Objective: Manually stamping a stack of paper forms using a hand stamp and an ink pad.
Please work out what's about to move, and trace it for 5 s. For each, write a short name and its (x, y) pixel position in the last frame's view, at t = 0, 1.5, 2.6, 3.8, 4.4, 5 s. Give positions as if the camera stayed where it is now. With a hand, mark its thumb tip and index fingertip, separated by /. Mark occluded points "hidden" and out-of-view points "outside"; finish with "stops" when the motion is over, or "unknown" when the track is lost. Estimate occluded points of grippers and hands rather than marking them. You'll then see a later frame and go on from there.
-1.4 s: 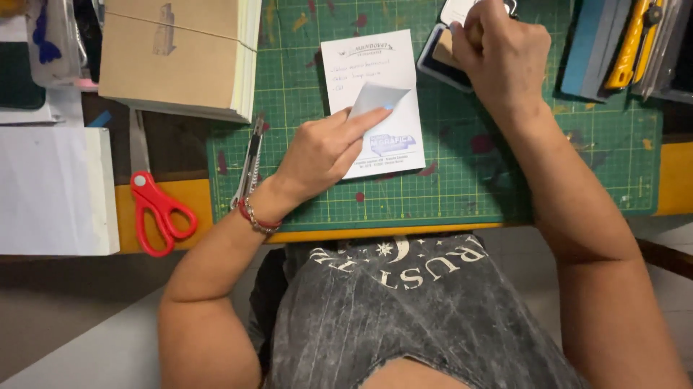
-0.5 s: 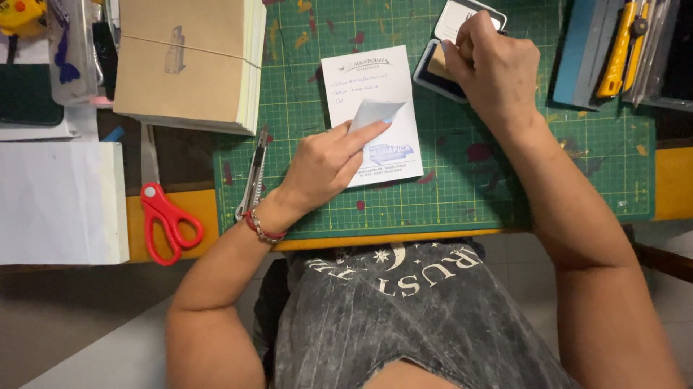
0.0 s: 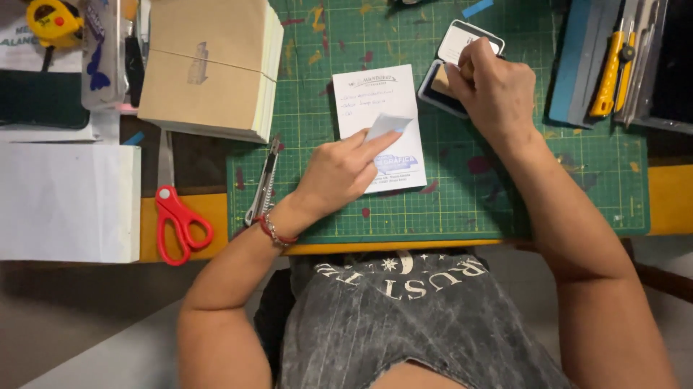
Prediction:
wooden hand stamp: (447, 79) (447, 81) (459, 83) (472, 101) stops
left hand: (368, 158)/(397, 134) (375, 164)/(405, 140) (398, 200)/(415, 156) (396, 193)/(406, 171) (402, 201)/(406, 177) (393, 175)/(386, 179)
right hand: (451, 65)/(472, 69) (453, 70)/(468, 67) (467, 69)/(481, 68) (481, 80)/(493, 76) (479, 85)/(510, 113) (483, 76)/(495, 85)

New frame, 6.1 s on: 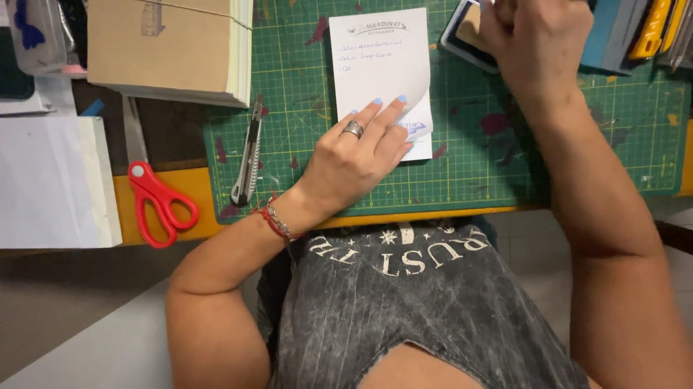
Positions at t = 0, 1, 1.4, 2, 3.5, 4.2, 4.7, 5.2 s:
wooden hand stamp: (479, 26) (396, 128) (385, 132) (508, 54) (494, 28) stops
left hand: (409, 136)/(397, 135) (353, 107)/(373, 70) (356, 107)/(378, 71) (405, 144)/(402, 140) (386, 134)/(395, 125) (389, 135)/(403, 123) (388, 133)/(401, 122) (381, 122)/(390, 119)
right hand: outside/(520, 27) (398, 109)/(423, 115) (389, 114)/(408, 120) (543, 20)/(567, 29) (479, 40)/(535, 24) (411, 147)/(434, 143) (407, 146)/(436, 145) (418, 153)/(439, 157)

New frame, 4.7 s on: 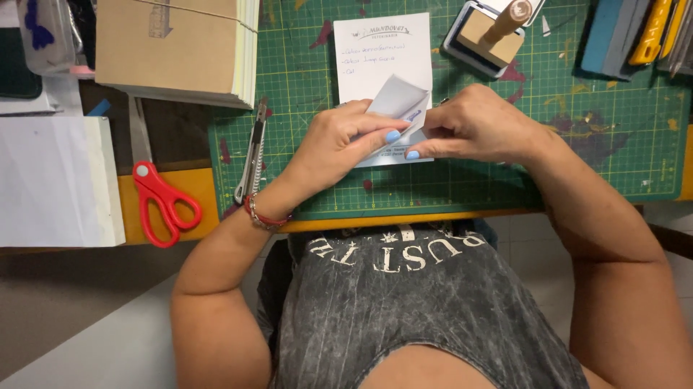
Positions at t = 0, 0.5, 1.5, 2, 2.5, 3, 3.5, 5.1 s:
wooden hand stamp: (498, 31) (498, 31) (498, 31) (498, 31) (486, 30) (483, 32) (395, 134) hidden
left hand: (391, 135)/(403, 124) (384, 124)/(393, 121) (390, 131)/(401, 126) (396, 135)/(395, 122) (364, 118)/(414, 101) (372, 122)/(396, 88) (359, 112)/(377, 64) (405, 157)/(413, 137)
right hand: (410, 148)/(438, 147) (421, 155)/(441, 159) (411, 144)/(433, 146) (432, 137)/(413, 128) (482, 20)/(514, 30) (485, 19)/(516, 29) (400, 120)/(423, 123) unknown

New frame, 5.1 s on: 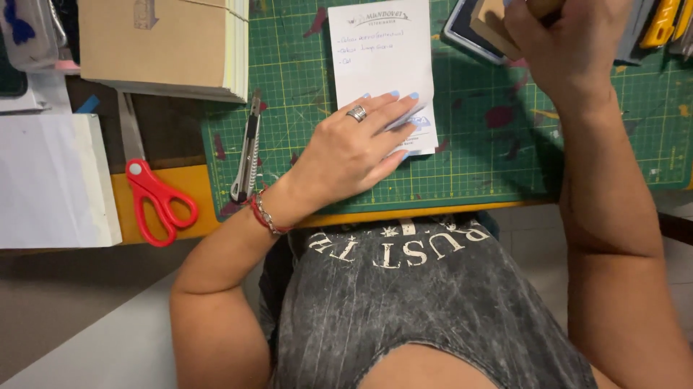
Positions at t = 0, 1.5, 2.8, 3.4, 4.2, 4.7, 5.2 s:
wooden hand stamp: hidden (500, 15) (500, 15) (484, 14) (487, 13) (400, 115) (383, 128)
left hand: (404, 150)/(412, 128) (384, 123)/(397, 111) (391, 126)/(392, 120) (402, 134)/(407, 126) (369, 118)/(403, 91) (364, 106)/(379, 58) (363, 103)/(379, 56)

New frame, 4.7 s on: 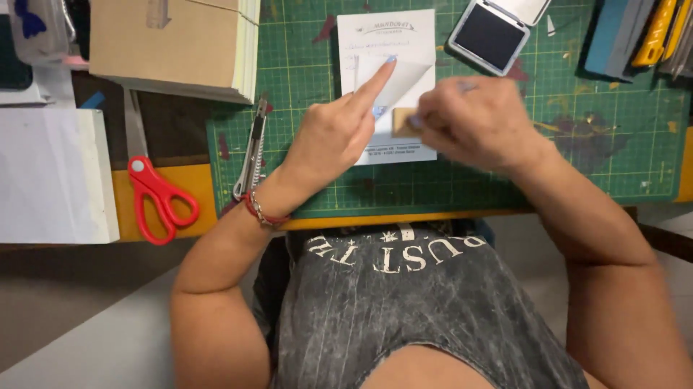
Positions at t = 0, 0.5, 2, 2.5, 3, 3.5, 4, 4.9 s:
wooden hand stamp: (409, 121) (392, 133) (507, 34) (489, 29) (453, 68) (389, 131) (403, 133) (487, 31)
left hand: (371, 112)/(388, 67) (370, 109)/(388, 64) (400, 146)/(422, 127) (382, 123)/(436, 116) (360, 109)/(384, 71) (355, 106)/(383, 65) (365, 111)/(386, 76) (404, 155)/(412, 133)
right hand: (414, 113)/(434, 107) (402, 120)/(413, 125) (524, 17)/(534, 34) (499, 11)/(513, 10) (454, 57)/(475, 64) (395, 117)/(414, 126) (404, 128)/(423, 121) (497, 23)/(517, 12)

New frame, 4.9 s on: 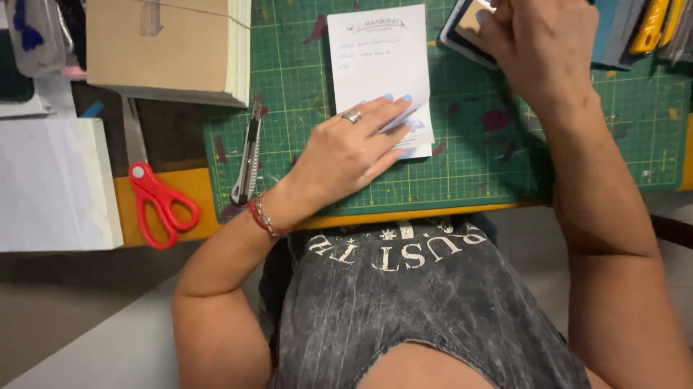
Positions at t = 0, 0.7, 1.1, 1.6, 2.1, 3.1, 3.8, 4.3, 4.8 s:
wooden hand stamp: (476, 24) (478, 21) (477, 20) (391, 127) (380, 127) (483, 18) (477, 23) (494, 23) (494, 23)
left hand: (400, 152)/(407, 130) (390, 139)/(409, 115) (366, 116)/(410, 97) (358, 113)/(372, 62) (360, 110)/(376, 60) (402, 159)/(391, 146) (399, 153)/(413, 126) (393, 149)/(412, 118) (397, 148)/(415, 120)
right hand: (489, 14)/(509, 3) (483, 8)/outside (487, 10)/(505, 0) (392, 118)/(412, 117) (383, 117)/(407, 121) (495, 2)/outside (494, 6)/outside (493, 19)/(516, 39) (431, 151)/(431, 147)

